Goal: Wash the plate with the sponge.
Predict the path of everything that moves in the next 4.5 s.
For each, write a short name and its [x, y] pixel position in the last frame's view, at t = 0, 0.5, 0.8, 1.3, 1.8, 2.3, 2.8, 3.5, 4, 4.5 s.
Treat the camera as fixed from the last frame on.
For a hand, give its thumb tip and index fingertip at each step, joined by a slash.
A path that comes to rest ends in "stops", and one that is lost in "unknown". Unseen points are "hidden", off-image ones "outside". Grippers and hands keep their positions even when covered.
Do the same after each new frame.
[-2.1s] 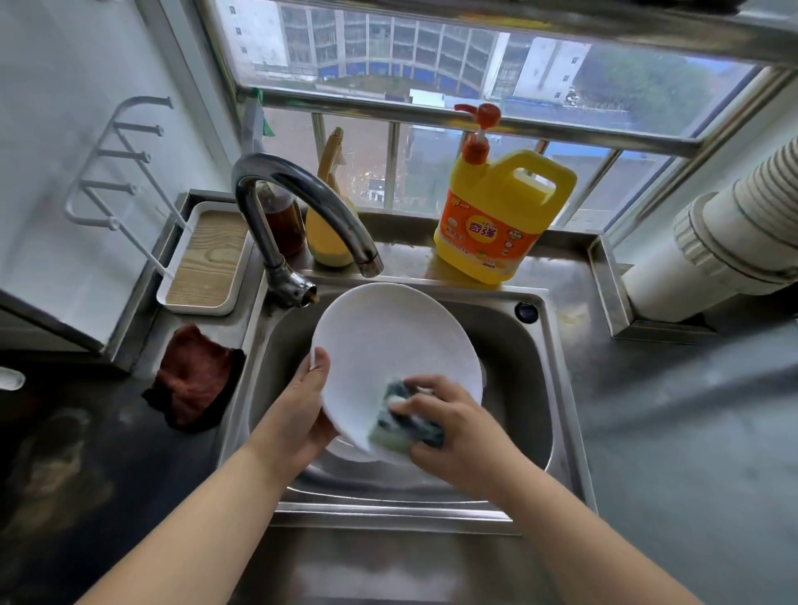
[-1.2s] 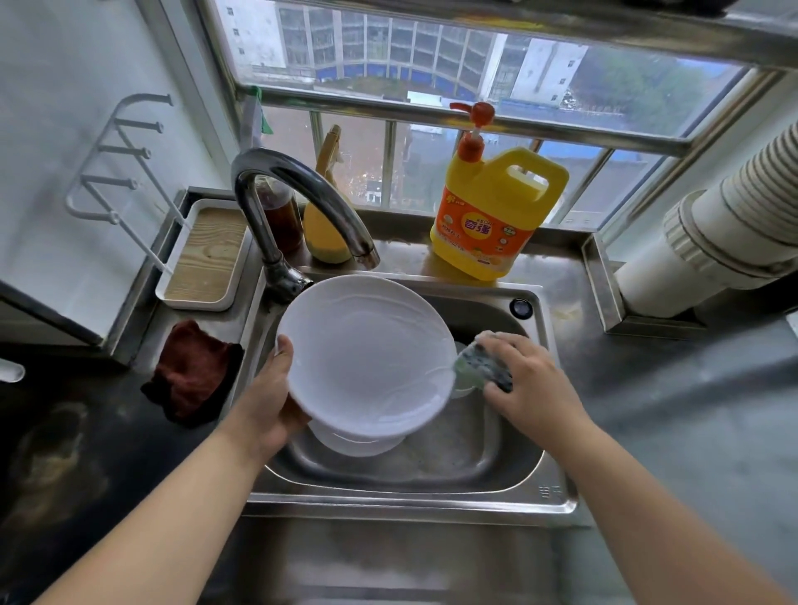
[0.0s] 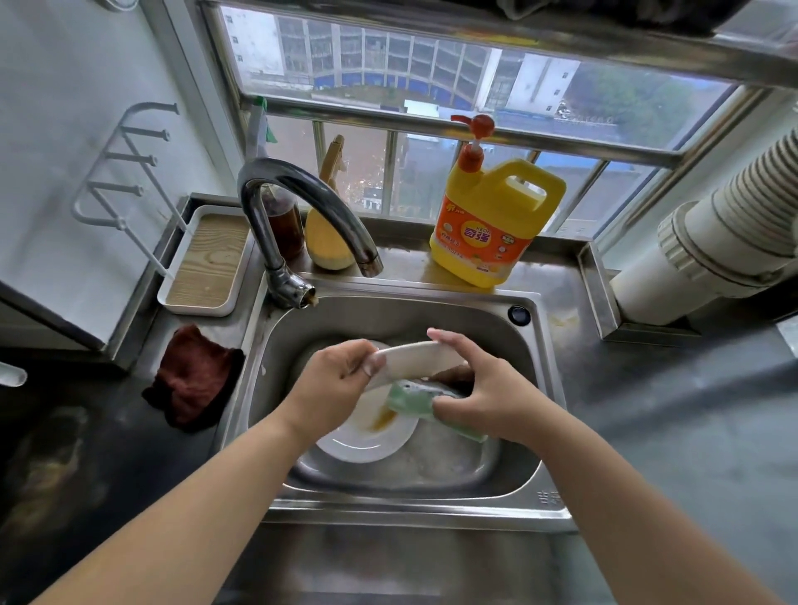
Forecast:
white plate: [414, 362] [416, 368] [404, 364] [402, 364] [391, 341] [410, 378] [427, 381] [409, 371] [393, 356] [413, 389]
green sponge: [426, 404] [402, 328] [407, 311] [395, 310] [475, 354] [479, 328] [410, 322] [447, 311] [474, 349] [468, 332]
left hand: [387, 353]/[381, 375] [372, 337]/[390, 349] [360, 335]/[374, 351] [353, 332]/[368, 349] [320, 343]/[338, 341] [348, 348]/[355, 345] [380, 337]/[397, 346] [347, 339]/[366, 350] [322, 341]/[338, 343] [346, 352]/[371, 363]
right hand: [433, 400]/[422, 334] [395, 352]/[393, 301] [398, 328]/[405, 283] [384, 331]/[394, 275] [469, 340]/[490, 331] [463, 338]/[474, 291] [390, 341]/[405, 283] [424, 319]/[451, 272] [468, 341]/[494, 326] [457, 334]/[472, 284]

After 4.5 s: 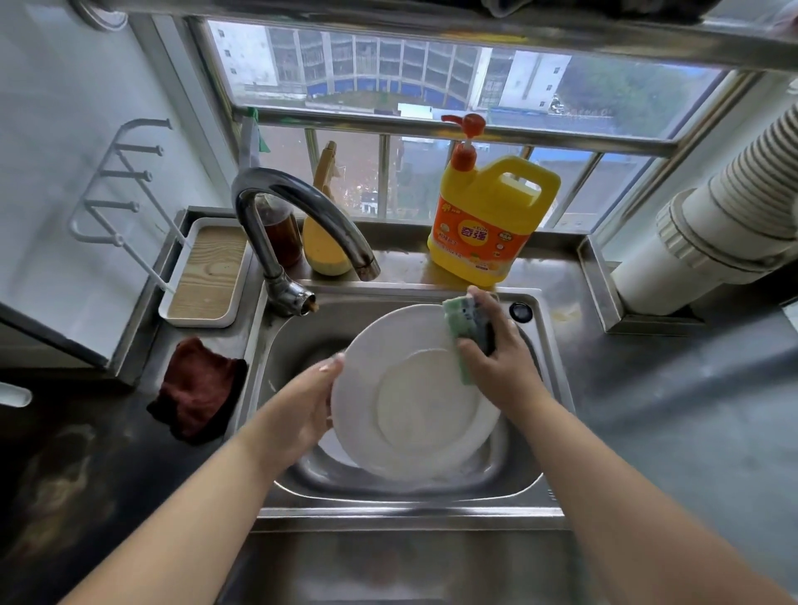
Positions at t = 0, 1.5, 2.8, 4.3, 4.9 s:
white plate: [416, 392] [409, 361] [404, 349] [407, 361] [403, 343]
green sponge: [469, 332] [480, 309] [474, 332] [432, 288] [411, 384]
left hand: [348, 358]/[373, 367] [347, 346]/[360, 353] [337, 338]/[354, 337] [351, 335]/[364, 348] [351, 352]/[368, 346]
right hand: [459, 334]/[471, 283] [463, 309]/[492, 278] [459, 351]/[472, 307] [420, 302]/[437, 259] [389, 395]/[416, 353]

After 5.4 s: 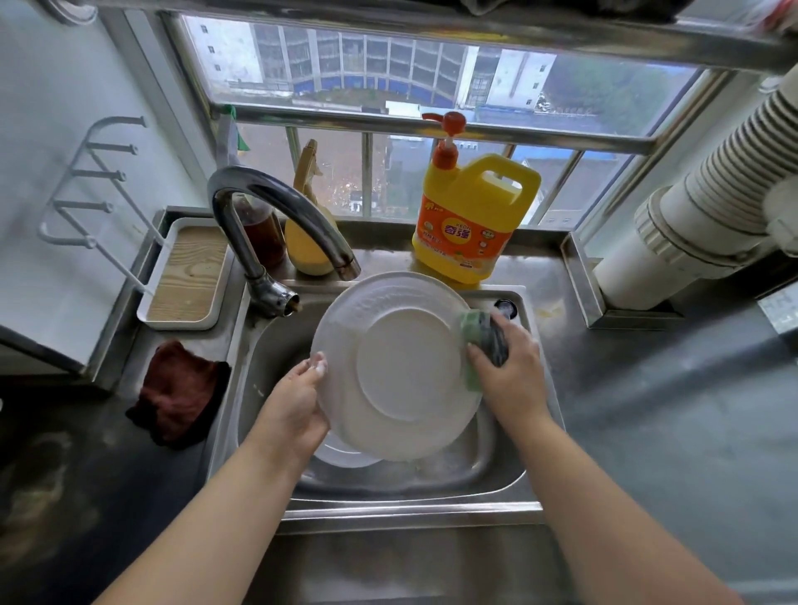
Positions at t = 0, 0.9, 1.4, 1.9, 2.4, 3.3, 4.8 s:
white plate: [398, 365] [381, 337] [370, 356] [403, 371] [417, 355] [354, 373] [244, 397]
white plate with sauce stain: [342, 454] [342, 454] [342, 454] [342, 454] [342, 454] hidden [367, 394]
green sponge: [483, 343] [462, 362] [474, 399] [436, 427] [444, 444] [453, 371] [451, 374]
left hand: [328, 358]/[337, 360] [316, 342]/[328, 334] [309, 340]/[314, 349] [370, 376]/[371, 380] [358, 391]/[366, 393] [294, 426]/[299, 414] [195, 456]/[201, 437]
right hand: [467, 344]/[490, 306] [447, 364]/[475, 335] [458, 400]/[489, 344] [429, 436]/[420, 396] [438, 448]/[432, 402] [444, 371]/[456, 353] [399, 419]/[408, 425]

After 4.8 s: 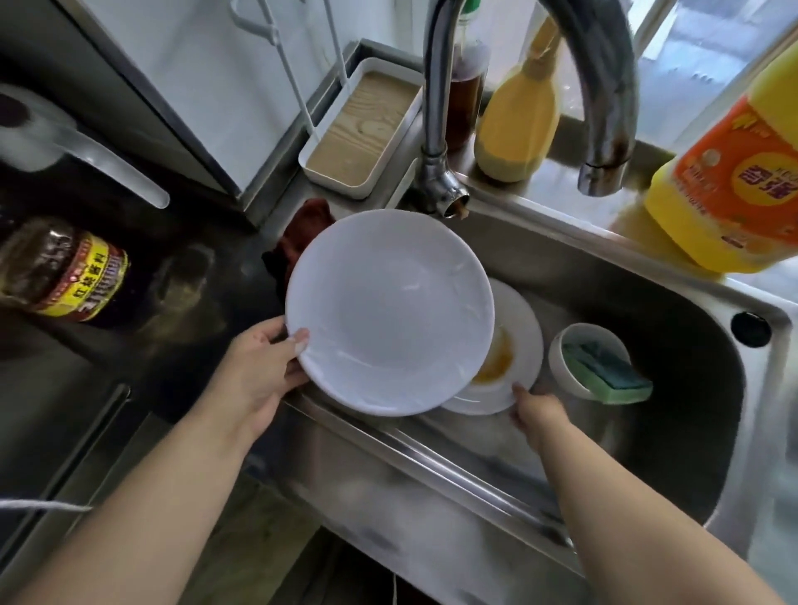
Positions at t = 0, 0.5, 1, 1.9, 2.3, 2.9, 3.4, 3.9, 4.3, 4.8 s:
white plate: [389, 312] [368, 332] [404, 376] [496, 344] [486, 314] [471, 441] stops
white plate with sauce stain: [499, 349] [493, 357] [615, 392] [705, 429] [661, 402] [560, 365] [483, 354] [486, 340] [470, 347] [490, 350]
green sponge: [606, 372] [606, 372] [606, 372] [606, 372] [606, 372] [606, 372] [606, 372] [606, 372] [591, 360] [532, 381]
left hand: [307, 328]/[317, 313] [290, 341]/[303, 325] [313, 337]/[325, 321] [409, 326]/[409, 311] [418, 327]/[416, 319] [455, 325]/[459, 331] [398, 355]/[402, 351] [415, 346]/[417, 330] [397, 343]/[405, 319] [410, 347]/[415, 316]
right hand: [509, 384]/[515, 394] [519, 398]/[513, 388] [647, 429]/[652, 435] [733, 513]/[728, 498] [701, 513]/[700, 499] [593, 446]/[591, 437] [517, 411]/[521, 404] [533, 394]/[537, 404] [579, 371]/[616, 358] [532, 396]/[550, 342]

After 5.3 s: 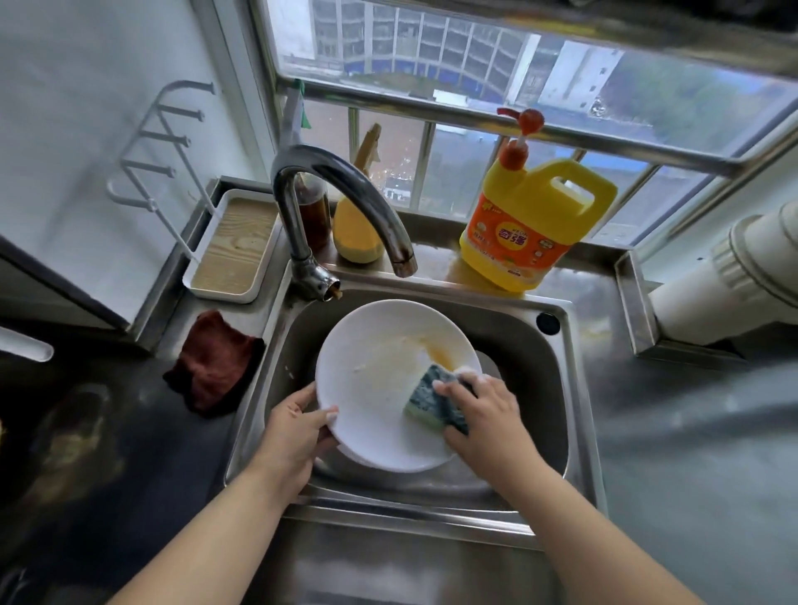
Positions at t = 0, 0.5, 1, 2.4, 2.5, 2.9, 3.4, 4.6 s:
white plate with sauce stain: [398, 385] [400, 368] [393, 369] [418, 391] [421, 383] [419, 366] [421, 378] [425, 361]
green sponge: [438, 400] [399, 418] [430, 408] [483, 364] [486, 354] [432, 422] [493, 362] [418, 397]
left hand: [338, 408]/[338, 378] [339, 393]/[342, 364] [331, 387]/[333, 358] [344, 387]/[359, 363] [348, 382]/[364, 359] [347, 374]/[360, 350] [347, 364]/[363, 342] [397, 406]/[395, 357]
right hand: [446, 427]/[436, 386] [402, 449]/[387, 411] [427, 431]/[422, 392] [483, 383]/[477, 341] [485, 373]/[481, 332] [431, 446]/[421, 397] [491, 358]/[495, 303] [411, 405]/[422, 357]

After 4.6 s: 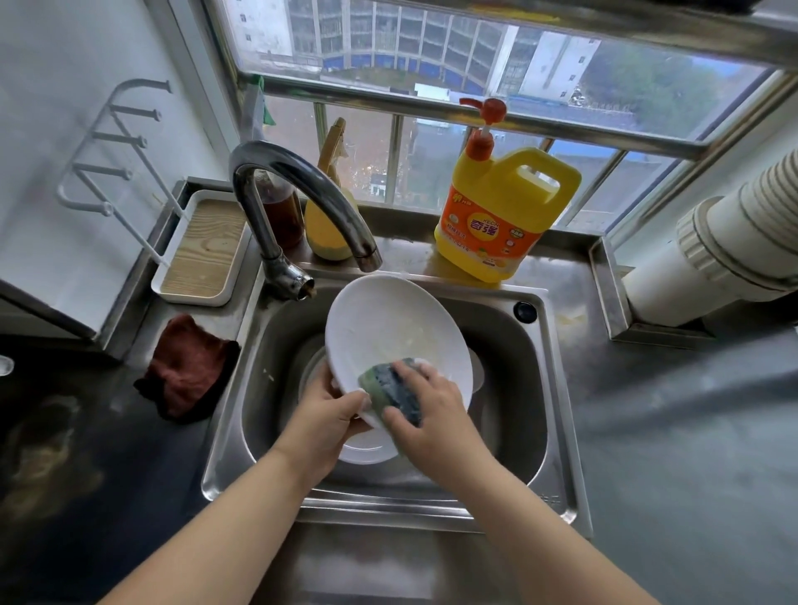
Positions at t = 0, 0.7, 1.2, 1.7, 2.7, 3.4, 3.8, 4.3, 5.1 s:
white plate with sauce stain: [399, 355] [391, 348] [388, 340] [394, 343] [400, 386] [409, 352] [406, 367] [398, 361] [404, 363]
green sponge: [393, 392] [383, 394] [392, 392] [451, 364] [441, 396] [432, 374] [454, 368] [412, 403] [455, 369]
left hand: [373, 401]/[369, 352] [350, 382]/[352, 338] [351, 359]/[349, 326] [352, 360]/[352, 329] [329, 360]/[348, 342] [385, 406]/[388, 355] [363, 403]/[375, 345] [344, 394]/[367, 340] [352, 397]/[376, 338]
right hand: [386, 400]/[396, 351] [374, 413]/[372, 363] [386, 404]/[387, 359] [444, 371]/[445, 333] [439, 376]/[485, 306] [422, 366]/[466, 323] [456, 387]/[450, 339] [426, 430]/[395, 391] [457, 392]/[440, 348]

